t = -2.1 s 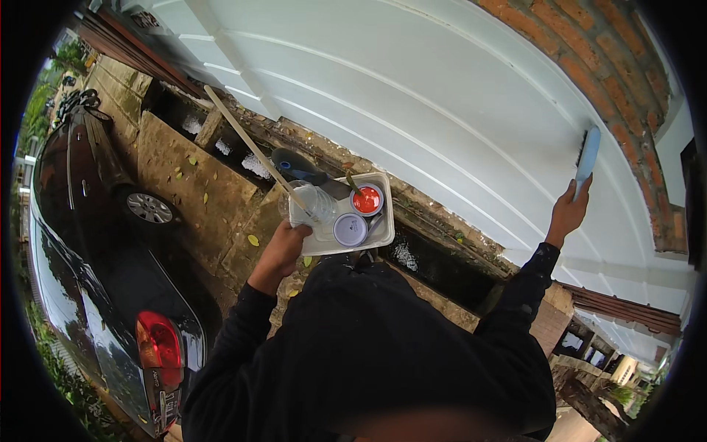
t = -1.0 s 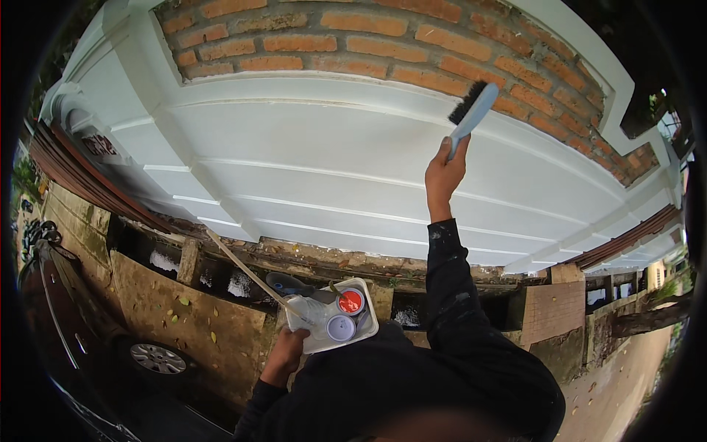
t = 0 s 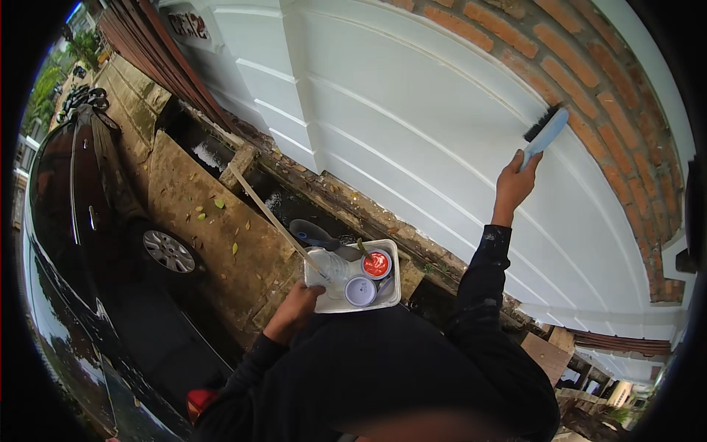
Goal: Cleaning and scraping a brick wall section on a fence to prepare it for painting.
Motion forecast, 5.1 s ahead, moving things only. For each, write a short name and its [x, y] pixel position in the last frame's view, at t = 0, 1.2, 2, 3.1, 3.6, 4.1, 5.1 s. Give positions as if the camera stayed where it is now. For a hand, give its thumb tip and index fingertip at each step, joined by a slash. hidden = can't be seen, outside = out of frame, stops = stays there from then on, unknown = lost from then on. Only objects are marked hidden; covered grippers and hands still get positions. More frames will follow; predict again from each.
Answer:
light blue scrub brush: [545, 130] outside outside hidden hidden hidden hidden
white plastic tray with painting supplies: [352, 276] [315, 220] [307, 207] [320, 205] [321, 203] [321, 191] [340, 210]
scraper with black and blue handle: [319, 238] [285, 181] [296, 166] [300, 164] [306, 161] [303, 150] [326, 163]
left hand: [324, 287]/[330, 282] [285, 233]/[293, 231] [279, 204]/[288, 199] [291, 211]/[298, 211] [294, 208]/[302, 208] [292, 196]/[301, 195] [308, 209]/[315, 210]
right hand: [520, 150]/[540, 146] [376, 7]/outside [401, 21]/outside unknown

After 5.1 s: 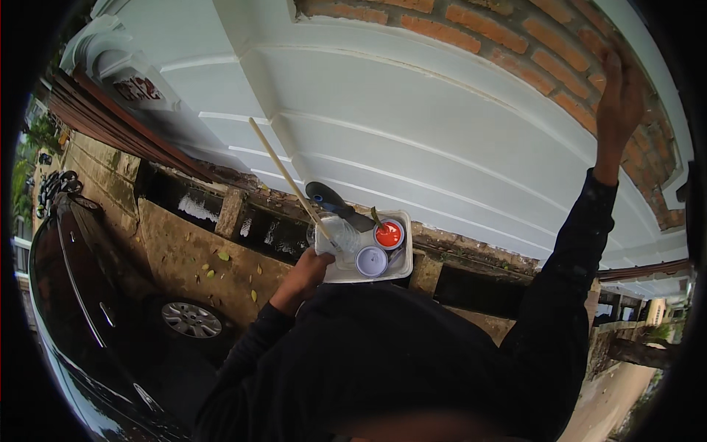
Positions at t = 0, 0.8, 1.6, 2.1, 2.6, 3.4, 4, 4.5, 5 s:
white plastic tray with painting supplies: [363, 248] [369, 248] [353, 233] [328, 228] [346, 211] [342, 219] [347, 220] [341, 225] [339, 220]
pinkish-purple rag: hidden hidden [375, 194] outside outside outside [526, 19] outside outside
scraper with black and blue handle: [335, 204] [341, 204] [329, 190] [296, 193] [317, 173] [317, 181] [322, 181] [314, 186] [314, 184]
left hand: [331, 257]/[338, 254] [338, 260]/[345, 252] [319, 245]/[327, 240] [299, 242]/[307, 235] [316, 225]/[324, 222] [311, 231]/[317, 225] [316, 230]/[320, 226] [309, 235]/[315, 228] [307, 230]/[314, 223]
right hand: [603, 59]/[601, 42] [389, 236]/[380, 229] [389, 221]/[379, 212] [485, 4]/outside outside outside [522, 19]/[532, 2] outside outside

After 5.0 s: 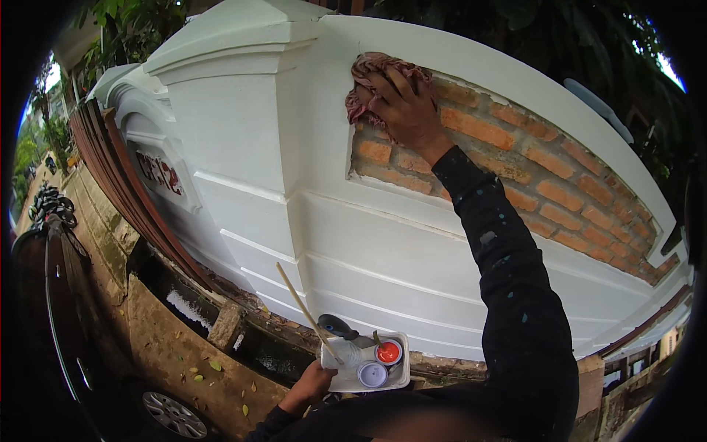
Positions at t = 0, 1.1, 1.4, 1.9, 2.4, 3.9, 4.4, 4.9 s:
white plastic tray with painting supplies: [365, 362] [375, 365] [394, 366] [412, 375] [401, 372] [425, 390] [403, 411] [392, 396]
pinkish-purple rag: [381, 86] [452, 123] [609, 232] [425, 138] [586, 236] [676, 240] [531, 271] [597, 282]
scraper with black and blue handle: [341, 329] [351, 330] [374, 331] [391, 341] [383, 338] [397, 359] [375, 379] [364, 361]
left hand: [334, 371]/[340, 364] [346, 374]/[351, 367] [367, 373]/[372, 368] [382, 382]/[383, 375] [373, 377]/[375, 372] [399, 398]/[399, 391] [376, 422]/[379, 415] [363, 409]/[366, 403]
right hand: [385, 106]/[370, 92] [453, 128]/[446, 120] [611, 223]/[625, 210] [410, 164]/[392, 148] [577, 230]/[584, 213] unknown

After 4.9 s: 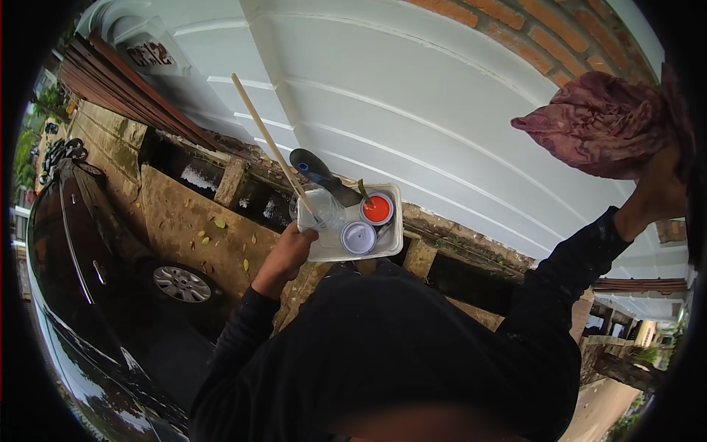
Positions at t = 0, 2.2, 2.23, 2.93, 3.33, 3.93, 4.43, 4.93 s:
white plastic tray with painting supplies: [350, 223] [453, 237] [454, 238] [454, 250] [448, 246] [424, 244] [432, 242] [438, 242]
pinkish-purple rag: [602, 125] [632, 212] [630, 218] [540, 255] [632, 238] [545, 141] [671, 253] hidden
scraper with black and blue handle: [321, 176] [434, 191] [436, 192] [433, 203] [422, 202] [413, 200] [406, 198] [413, 200]
left hand: [315, 234]/[322, 229] [425, 253]/[427, 246] [425, 252]/[428, 245] [425, 265]/[430, 256] [423, 262]/[424, 252] [400, 261]/[402, 254] [407, 253]/[410, 247] [415, 254]/[418, 249]

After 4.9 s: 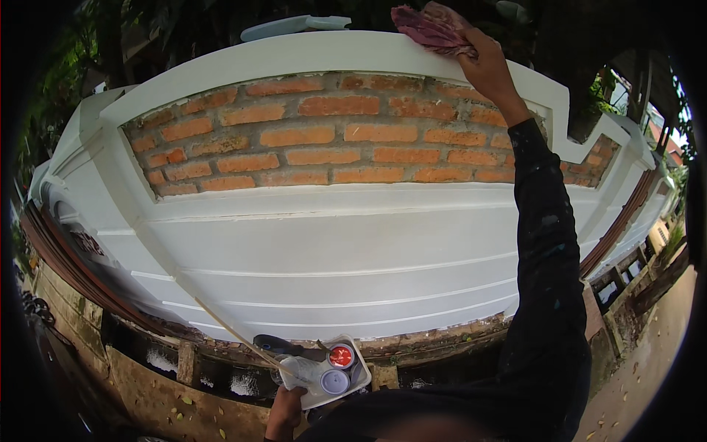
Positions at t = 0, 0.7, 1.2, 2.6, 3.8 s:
pinkish-purple rag: [435, 29] [458, 59] stops
scraper with black and blue handle: [284, 347] [282, 343] [300, 339] [418, 195] [458, 141]
right hand: [460, 48]/[459, 29] [321, 168]/[302, 156] [295, 315]/[286, 298] [432, 225]/[420, 212] [452, 160]/[451, 152]

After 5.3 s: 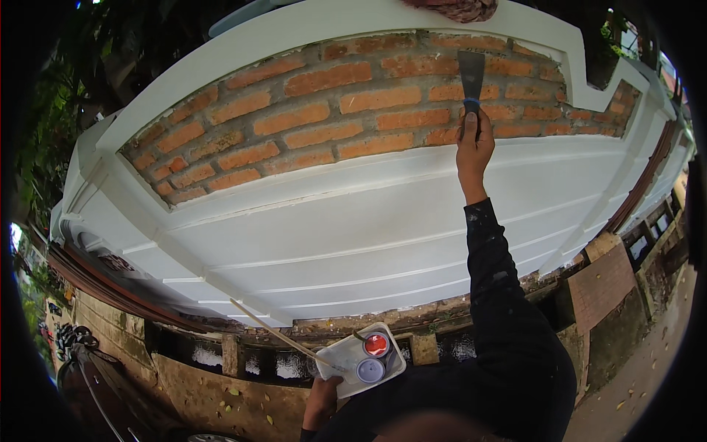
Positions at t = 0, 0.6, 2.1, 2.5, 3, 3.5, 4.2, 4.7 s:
white plastic tray with painting supplies: [360, 360] [359, 358] [349, 371] [350, 373] [349, 363] [324, 359] [312, 356] [311, 355]
scraper with black and blue handle: [472, 93] [478, 91] [459, 92] [435, 126] [376, 135] stops
left hand: [339, 377]/[342, 372] [340, 374]/[344, 370] [331, 392]/[331, 384] [332, 395]/[332, 388] [328, 384]/[329, 377] [303, 377]/[304, 372] [288, 372]/[291, 365] [287, 370]/[291, 365]
right hand: [467, 114]/[462, 107] [467, 113]/[461, 106] [459, 113]/[454, 108] [436, 148]/[437, 143] [378, 156]/[382, 130] stops

